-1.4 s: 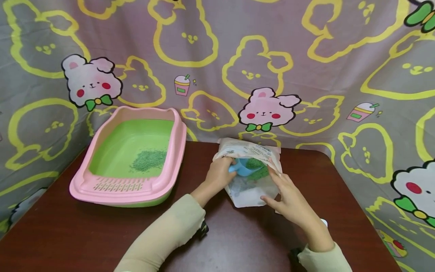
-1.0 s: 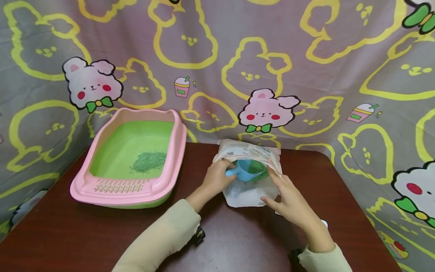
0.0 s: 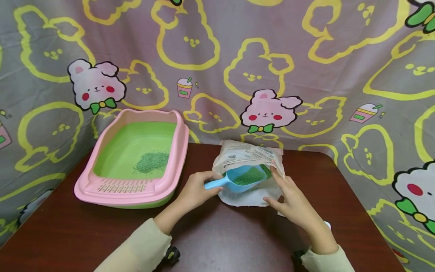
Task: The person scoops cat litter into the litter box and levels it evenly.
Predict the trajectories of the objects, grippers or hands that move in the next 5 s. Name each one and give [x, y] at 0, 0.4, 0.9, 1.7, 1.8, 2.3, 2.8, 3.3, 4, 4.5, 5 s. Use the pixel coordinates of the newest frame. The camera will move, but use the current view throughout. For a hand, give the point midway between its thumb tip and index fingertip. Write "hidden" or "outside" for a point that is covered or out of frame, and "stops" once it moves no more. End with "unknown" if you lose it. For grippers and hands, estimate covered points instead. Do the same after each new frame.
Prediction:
blue plastic litter scoop: [239, 180] [236, 182] [229, 184] [210, 189] [208, 191] [191, 187] [168, 176] [150, 162] [132, 154] [130, 157] [126, 159]
left hand: [223, 185] [220, 187] [210, 190] [189, 196] [186, 197] [168, 194] [143, 187] [123, 175] [107, 165] stops

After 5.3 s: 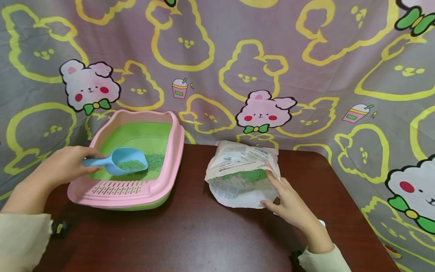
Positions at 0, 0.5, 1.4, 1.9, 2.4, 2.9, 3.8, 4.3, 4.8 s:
blue plastic litter scoop: [120, 162] [117, 161] [107, 154] [111, 149] [132, 141] [151, 143] [191, 168] [207, 186] [214, 192]
left hand: [102, 167] [98, 166] [87, 159] [89, 155] [108, 149] [127, 152] [167, 177] [184, 191] [194, 197]

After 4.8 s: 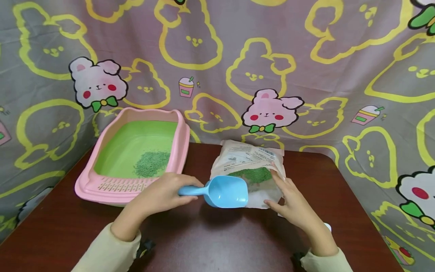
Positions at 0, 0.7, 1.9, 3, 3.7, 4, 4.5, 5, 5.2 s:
blue plastic litter scoop: [220, 191] [223, 188] [232, 181] [241, 174] [243, 170] [247, 170] [247, 170] [246, 176] [244, 178]
left hand: [199, 195] [208, 192] [219, 183] [231, 174] [236, 169] [240, 169] [241, 169] [235, 179] [231, 182]

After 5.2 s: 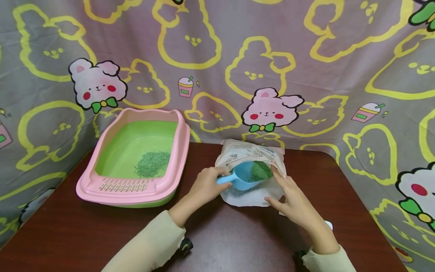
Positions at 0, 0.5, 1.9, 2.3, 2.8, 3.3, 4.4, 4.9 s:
blue plastic litter scoop: [245, 177] [243, 179] [210, 183] [198, 181] [178, 169] [158, 157] [134, 154] [132, 160]
left hand: [232, 181] [226, 184] [188, 189] [175, 187] [155, 179] [134, 167] [112, 163] [114, 165]

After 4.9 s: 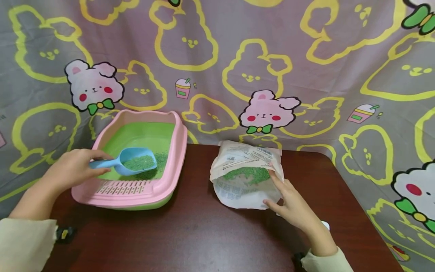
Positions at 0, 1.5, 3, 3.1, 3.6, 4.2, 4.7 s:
blue plastic litter scoop: [129, 162] [123, 154] [183, 175] [185, 178] [191, 183] [197, 189] [195, 194]
left hand: [111, 167] [106, 156] [166, 187] [168, 189] [179, 196] [186, 202] [195, 195]
right hand: [266, 185] [267, 187] [270, 196] [271, 194] [275, 191] [281, 190] [281, 186]

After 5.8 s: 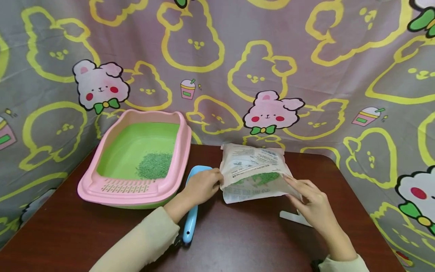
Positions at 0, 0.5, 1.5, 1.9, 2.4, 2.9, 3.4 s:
left hand: [220, 186] [218, 176] [211, 171] [229, 183] [241, 187] [240, 185] [239, 180]
right hand: [287, 187] [293, 188] [294, 182] [293, 175] [290, 170] [291, 170] [275, 177]

